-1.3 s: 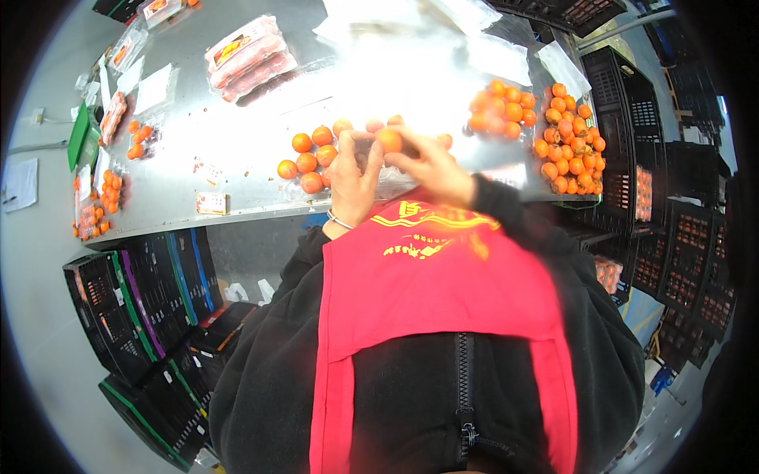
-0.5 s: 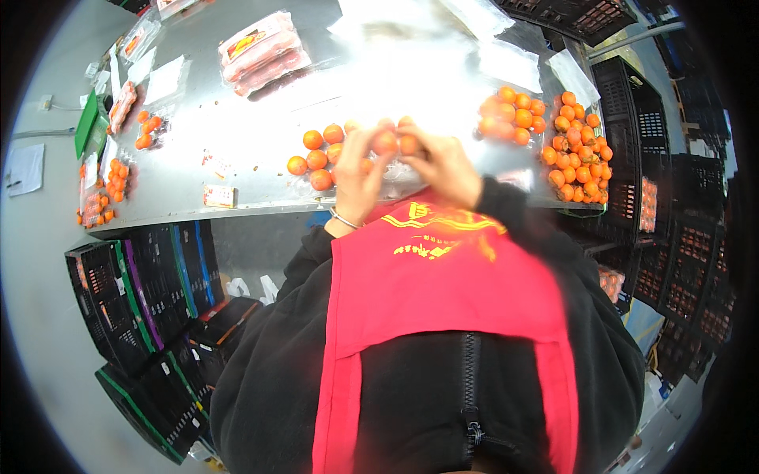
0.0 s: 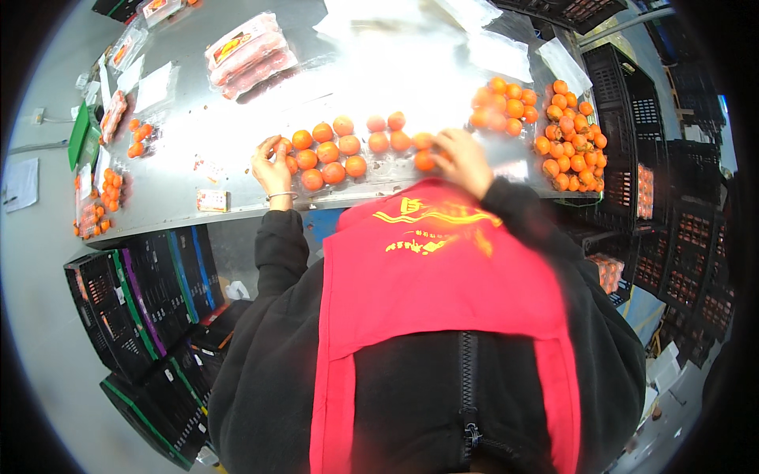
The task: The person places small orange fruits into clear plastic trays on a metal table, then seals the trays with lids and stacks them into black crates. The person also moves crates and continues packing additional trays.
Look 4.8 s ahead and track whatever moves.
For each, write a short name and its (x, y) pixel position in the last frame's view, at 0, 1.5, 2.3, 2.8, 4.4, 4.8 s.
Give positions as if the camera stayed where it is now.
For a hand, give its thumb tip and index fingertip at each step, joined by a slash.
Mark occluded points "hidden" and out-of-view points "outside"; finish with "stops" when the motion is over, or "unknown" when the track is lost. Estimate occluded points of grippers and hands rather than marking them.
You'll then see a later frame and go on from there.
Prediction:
left hand: (282, 146)/(279, 138) (373, 125)/(386, 131) (384, 129)/(391, 131) (382, 131)/(398, 147) (381, 142)/(378, 136) (381, 136)/(376, 129)
right hand: (433, 157)/(431, 141) (395, 150)/(398, 125) (393, 159)/(394, 128) (395, 136)/(392, 132) (405, 141)/(392, 125) (397, 152)/(391, 126)

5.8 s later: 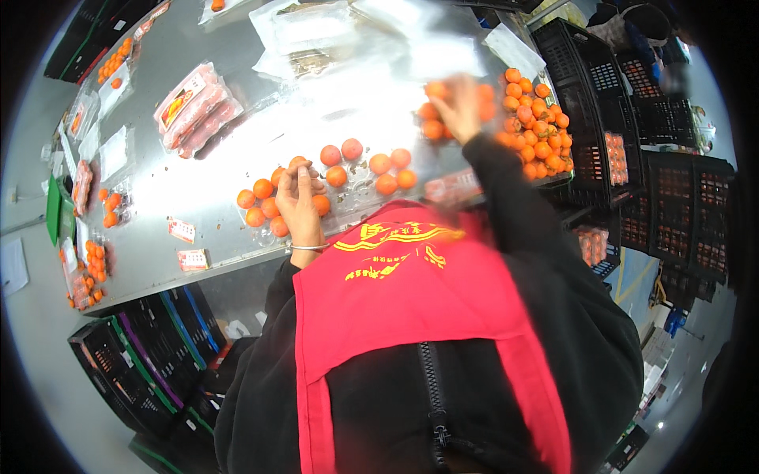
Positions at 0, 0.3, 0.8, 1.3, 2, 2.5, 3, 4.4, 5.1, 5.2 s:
small red-orange fruit: (352, 149) (352, 149) (352, 149) (362, 137) (367, 164) (374, 157) (385, 160) (375, 162) (383, 147) (380, 146)
left hand: (302, 168)/(308, 163) (302, 165)/(308, 160) (289, 167)/(295, 162) (301, 173)/(308, 166) (351, 160)/(363, 157) (359, 157)/(359, 157) (372, 158)/(365, 159) (357, 151)/(366, 159) (373, 158)/(368, 161) (374, 157)/(369, 160)
right hand: (430, 96)/(441, 83) (426, 96)/(426, 84) (408, 143)/(407, 133) (363, 153)/(361, 133) (370, 181)/(365, 148) (369, 170)/(366, 148) (393, 141)/(374, 154) (380, 180)/(378, 149) (378, 145)/(375, 146) (382, 141)/(376, 148)

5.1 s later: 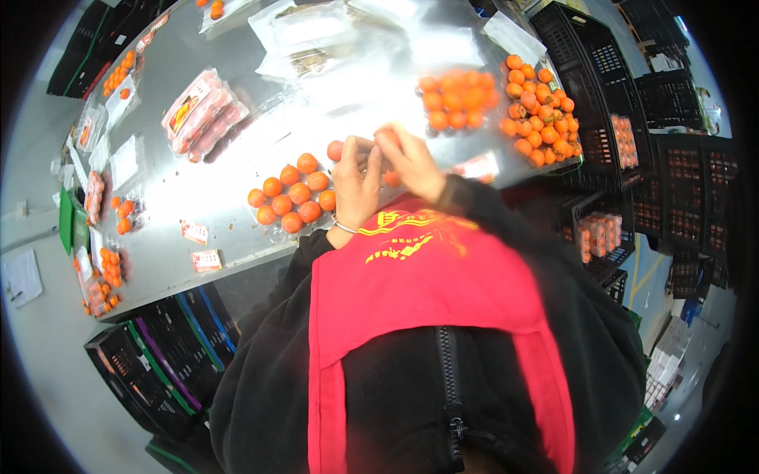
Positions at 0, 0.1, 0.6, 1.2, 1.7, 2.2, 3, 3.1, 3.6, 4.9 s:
small red-orange fruit: (387, 139) (384, 138) (391, 144) (415, 138) (491, 106) (546, 80) hidden hidden hidden hidden
small orange fruit: (344, 171) (344, 171) (344, 171) (344, 171) (344, 171) (344, 171) (346, 167) (346, 167) (351, 150) (357, 148)
left hand: (378, 150)/(373, 153) (379, 149)/(374, 152) (374, 144)/(372, 147) (366, 142)/(367, 141) (340, 144)/(344, 146) (323, 149)/(326, 151) (287, 179)/(274, 168) (290, 177)/(280, 167) (321, 157)/(343, 152) (332, 144)/(334, 144)
right hand: (382, 137)/(380, 138) (386, 133)/(381, 141) (406, 128)/(389, 131) (417, 152)/(416, 124) (490, 112)/(500, 99) (530, 81)/(543, 74) (347, 177)/(343, 167) (345, 175)/(343, 166) (360, 162)/(348, 138) (359, 152)/(352, 149)

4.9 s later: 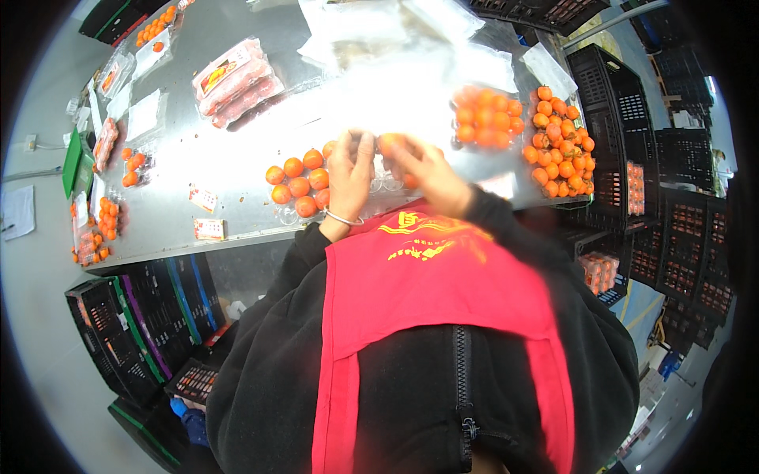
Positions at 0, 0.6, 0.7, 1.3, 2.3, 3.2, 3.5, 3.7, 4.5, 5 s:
small orange fruit: (390, 145) (393, 143) (392, 142) (441, 128) hidden hidden hidden hidden hidden hidden
small pinkish-orange fruit: (365, 142) (365, 142) (365, 142) (365, 142) (365, 142) (372, 165) (396, 173) (405, 171) (413, 160) (408, 165)
left hand: (365, 136)/(366, 137) (377, 125)/(395, 138) (377, 128)/(392, 138) (388, 143)/(391, 128) (364, 176)/(345, 157) (355, 151)/(370, 157) (379, 148)/(395, 173) (386, 148)/(400, 173) (403, 169)/(398, 154) (409, 177)/(407, 168)
right hand: (391, 149)/(383, 145) (395, 162)/(397, 131) (393, 161)/(396, 131) (431, 128)/(439, 115) (453, 131)/(440, 117) (372, 180)/(373, 154) (399, 191)/(401, 164) (408, 189)/(411, 162) (417, 155)/(402, 155) (412, 160)/(396, 155)

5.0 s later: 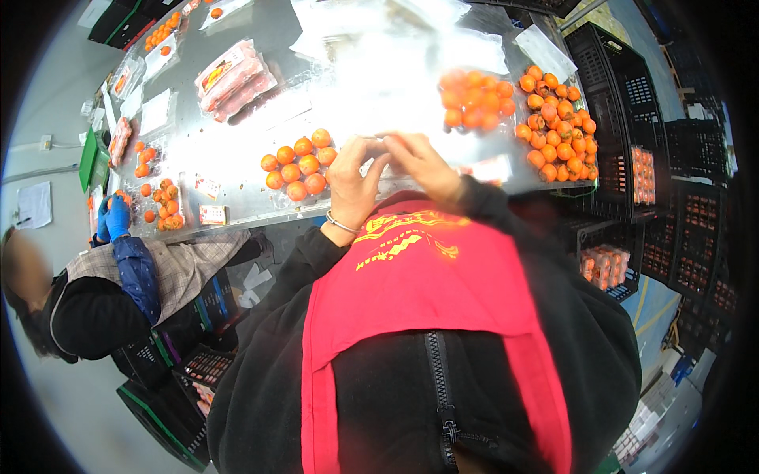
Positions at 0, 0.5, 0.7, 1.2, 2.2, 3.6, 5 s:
small pinkish-orange fruit: (385, 146) (396, 147) (399, 148) (460, 131) (512, 126) stops
red and white label card: hidden hidden hidden hidden hidden (465, 165) (465, 114)
left hand: (386, 157)/(383, 148) (381, 153)/(379, 145) (388, 152)/(388, 144) (375, 149)/(374, 142) (363, 156)/(364, 151) (378, 165)/(379, 159) (450, 146)/(455, 148)
right hand: (388, 141)/(376, 137) (400, 160)/(386, 132) (408, 155)/(393, 135) (468, 142)/(461, 121) (508, 130)/(515, 122) (479, 176)/(478, 156) (478, 46)/(476, 39)

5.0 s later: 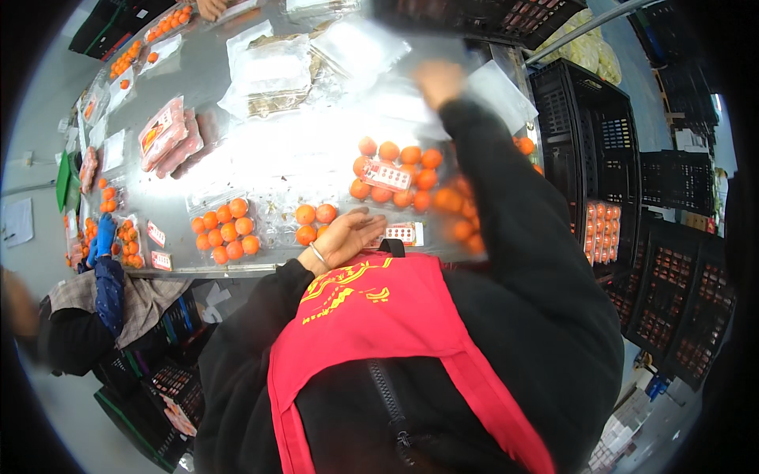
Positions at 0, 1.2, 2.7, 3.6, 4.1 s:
clear plastic tray of fruits: (395, 175) (409, 154) (616, 134) hidden hidden
clear plastic lid: (409, 97) (408, 145) (620, 130) hidden hidden
small orange fruit: hidden hidden hidden (484, 109) (474, 131)
left hand: (365, 215)/(374, 213) (372, 157)/(373, 163) (332, 147)/(350, 129) (281, 248)/(282, 239) (287, 245)/(282, 225)
right hand: (423, 86)/(422, 78) (409, 198)/(403, 192) (610, 150)/(621, 149) (589, 158)/(581, 167) (454, 144)/(458, 128)

